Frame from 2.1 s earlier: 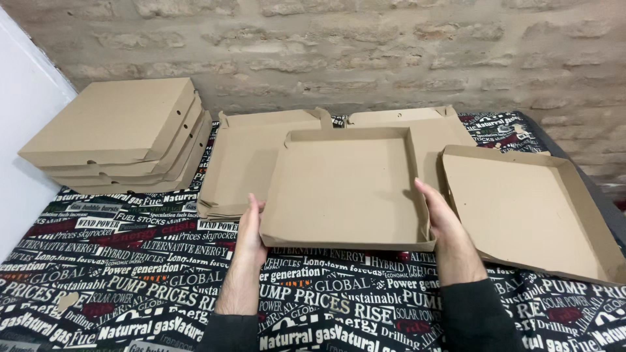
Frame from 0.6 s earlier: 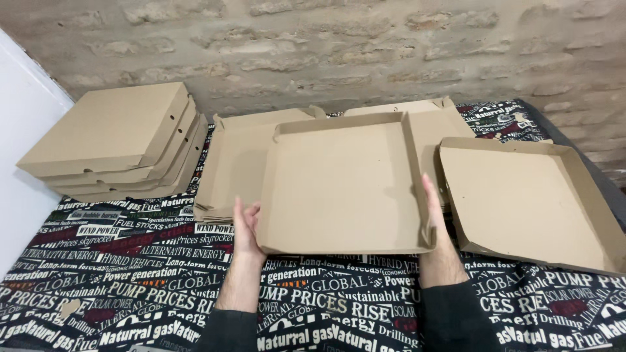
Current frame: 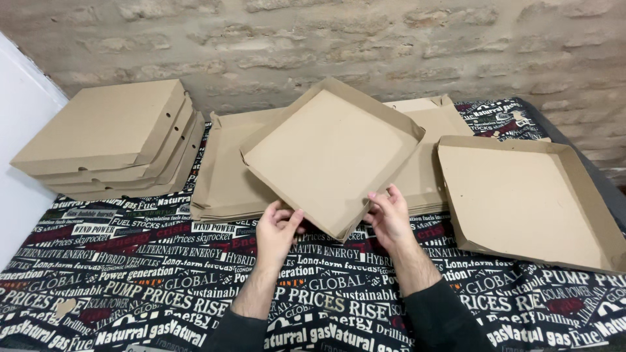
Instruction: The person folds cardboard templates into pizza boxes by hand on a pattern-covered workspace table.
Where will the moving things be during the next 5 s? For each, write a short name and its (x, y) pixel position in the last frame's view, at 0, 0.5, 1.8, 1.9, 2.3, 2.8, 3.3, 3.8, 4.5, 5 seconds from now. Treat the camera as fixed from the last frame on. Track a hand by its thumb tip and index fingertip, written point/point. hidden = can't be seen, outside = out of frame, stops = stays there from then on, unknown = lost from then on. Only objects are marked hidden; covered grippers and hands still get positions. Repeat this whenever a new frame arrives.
shallow cardboard pizza box base: (333, 158) (337, 158) (347, 165) (351, 162) (354, 164) (351, 163) (379, 203) (358, 195) (327, 175) (279, 183)
left hand: (300, 213)/(285, 201) (337, 238)/(334, 235) (317, 228)/(295, 204) (332, 243)/(317, 229) (332, 237)/(323, 230) (334, 247)/(329, 247) (217, 201)/(259, 195) (295, 211)/(278, 206) (261, 201)/(256, 193) (236, 198)/(210, 178)
right hand: (370, 195)/(380, 186) (358, 195)/(370, 185) (396, 185)/(398, 180) (395, 184)/(397, 179) (395, 185)/(399, 177) (396, 182)/(401, 179) (441, 167)/(421, 157) (425, 173)/(414, 174) (426, 179)/(416, 173) (335, 208)/(326, 209)

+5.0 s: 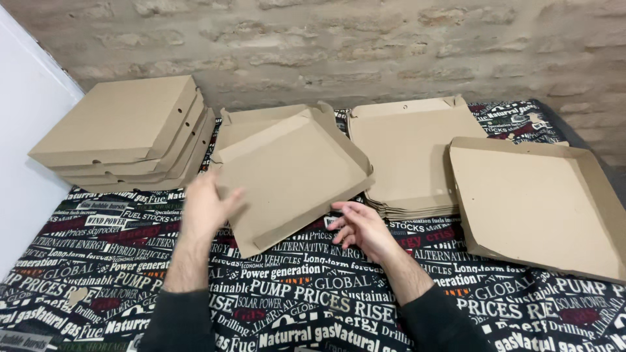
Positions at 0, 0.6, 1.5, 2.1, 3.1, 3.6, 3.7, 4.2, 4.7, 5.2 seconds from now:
shallow cardboard pizza box base: (291, 179) (285, 166) (270, 153) (257, 154) stops
cardboard pizza box lid with holes: (536, 206) (536, 206) (536, 206) (536, 205) (340, 152) (368, 153) (369, 152) (378, 144) (386, 157) (367, 160)
left hand: (246, 193)/(221, 173) (277, 193)/(280, 190) (258, 202)/(262, 194) (299, 233)/(287, 195) (282, 195)/(287, 187) (335, 220)/(317, 195) (348, 228)/(337, 217) (343, 224)/(336, 221) (272, 194)/(271, 191) (291, 196)/(285, 184)
right hand: (344, 206)/(335, 207) (350, 210)/(347, 210) (344, 214)/(341, 214) (467, 231)/(467, 233) (385, 198)/(377, 212) (405, 186)/(404, 184) (404, 187)/(404, 185) (397, 187)/(400, 182) (450, 175)/(438, 170) (480, 163)/(427, 139)

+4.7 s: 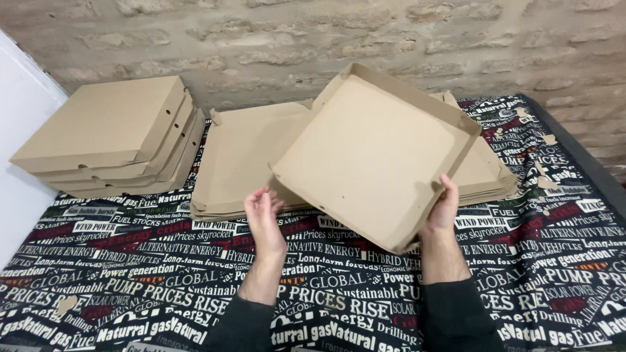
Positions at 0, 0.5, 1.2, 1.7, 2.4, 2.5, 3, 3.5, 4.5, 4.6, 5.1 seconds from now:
cardboard pizza box lid with holes: (378, 156) (358, 160) (366, 153) (373, 159) (356, 158) (358, 156) (371, 150) (378, 155) (362, 155) (363, 152) (372, 157)
left hand: (264, 196)/(263, 193) (284, 197)/(278, 185) (340, 230)/(337, 227) (250, 194)/(272, 185) (295, 203)/(274, 185) (307, 209)/(284, 184) (342, 234)/(333, 230) (288, 206)/(278, 198) (335, 233)/(323, 228) (337, 232)/(330, 230) (300, 209)/(287, 196)
right hand: (441, 172)/(429, 168) (471, 160)/(418, 137) (389, 184)/(396, 179) (449, 174)/(433, 179) (394, 185)/(400, 177) (397, 183)/(403, 174) (392, 183)/(401, 176) (430, 175)/(432, 178) (397, 182)/(400, 178) (396, 182)/(400, 177) (430, 175)/(423, 174)

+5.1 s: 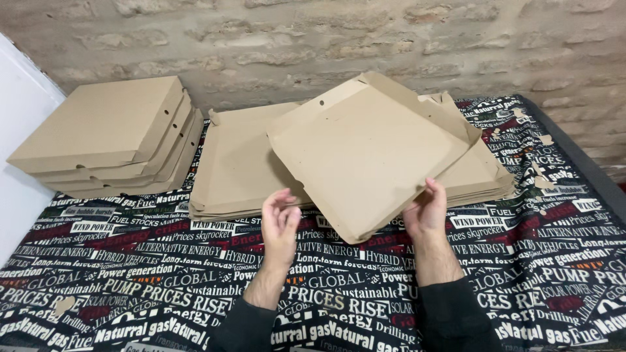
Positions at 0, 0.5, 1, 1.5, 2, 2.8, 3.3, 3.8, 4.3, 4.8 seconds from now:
cardboard pizza box lid with holes: (372, 156) (349, 180) (346, 175) (426, 139) (421, 149) (406, 149) stops
cardboard pizza box lid with holes: (100, 119) (100, 119) (100, 119) (100, 119) (100, 119) (100, 119) (100, 119) (100, 119) (98, 120) (113, 147)
left hand: (299, 209)/(286, 195) (239, 192)/(252, 193) (231, 188)/(243, 192) (245, 195)/(255, 193) (251, 193)/(260, 195) (333, 233)/(319, 204) (332, 232)/(319, 205) (199, 156)/(193, 157) (125, 147)/(118, 176) (167, 184)/(152, 210)
right hand: (429, 174)/(422, 173) (435, 174)/(427, 170) (419, 175)/(420, 174) (453, 176)/(456, 176) (453, 185)/(454, 189) (338, 215)/(321, 195) (340, 219)/(332, 199) (338, 221)/(333, 205) (337, 229)/(336, 215) (332, 226)/(331, 209)

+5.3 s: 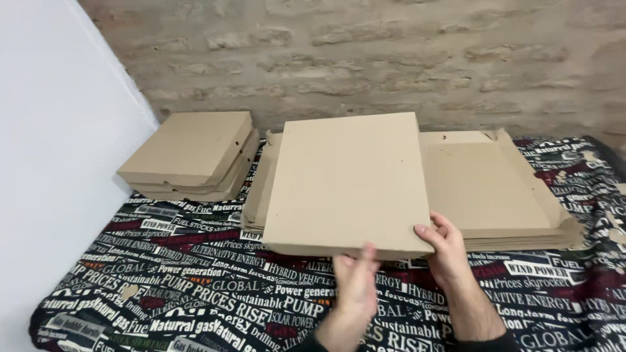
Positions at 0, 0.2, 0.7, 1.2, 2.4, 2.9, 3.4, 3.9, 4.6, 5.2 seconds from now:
cardboard pizza box lid with holes: (349, 183) (374, 178) (365, 184) (374, 156) (580, 222) stops
shallow cardboard pizza box base: hidden hidden hidden (361, 251) (382, 205) (390, 190) (411, 174) (411, 172) (386, 202) (419, 178)
left hand: (370, 244)/(353, 249) (302, 215)/(291, 206) (303, 225)/(282, 212) (307, 238)/(293, 215) (310, 224)/(306, 230) (315, 231)/(295, 213) (383, 246)/(378, 241) (343, 223)/(334, 206) (290, 203)/(301, 202) (389, 258)/(383, 250)
right hand: (417, 228)/(417, 211) (442, 217)/(440, 208) (435, 213)/(442, 204) (453, 216)/(470, 192) (456, 212)/(458, 213) (444, 209)/(439, 211) (437, 208)/(439, 204) (433, 221)/(438, 209) (448, 204)/(453, 208) (436, 211)/(445, 204)

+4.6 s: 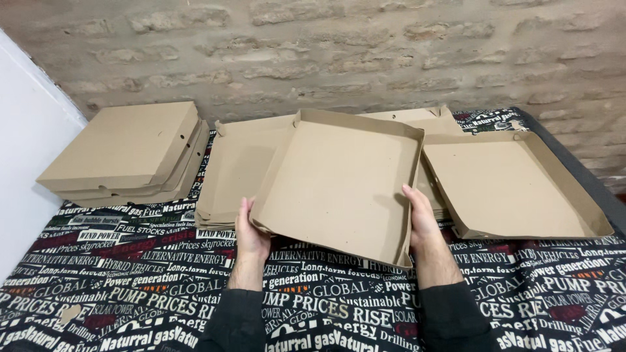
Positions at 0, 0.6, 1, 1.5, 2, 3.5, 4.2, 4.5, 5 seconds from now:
shallow cardboard pizza box base: (342, 186) (371, 159) (369, 159) (370, 162) (355, 161) (365, 154) (348, 161) (347, 185) (367, 156)
left hand: (245, 198)/(257, 195) (349, 241)/(343, 234) (342, 241)/(340, 238) (341, 245)/(343, 244) (297, 212)/(284, 198) (336, 235)/(333, 234) (282, 212)/(277, 201) (261, 212)/(265, 201) (342, 242)/(330, 232)
right hand: (400, 182)/(405, 185) (389, 190)/(397, 182) (389, 192)/(395, 185) (392, 191)/(397, 184) (408, 193)/(386, 170) (384, 193)/(389, 185) (459, 196)/(398, 163) (422, 180)/(418, 184) (385, 196)/(388, 189)

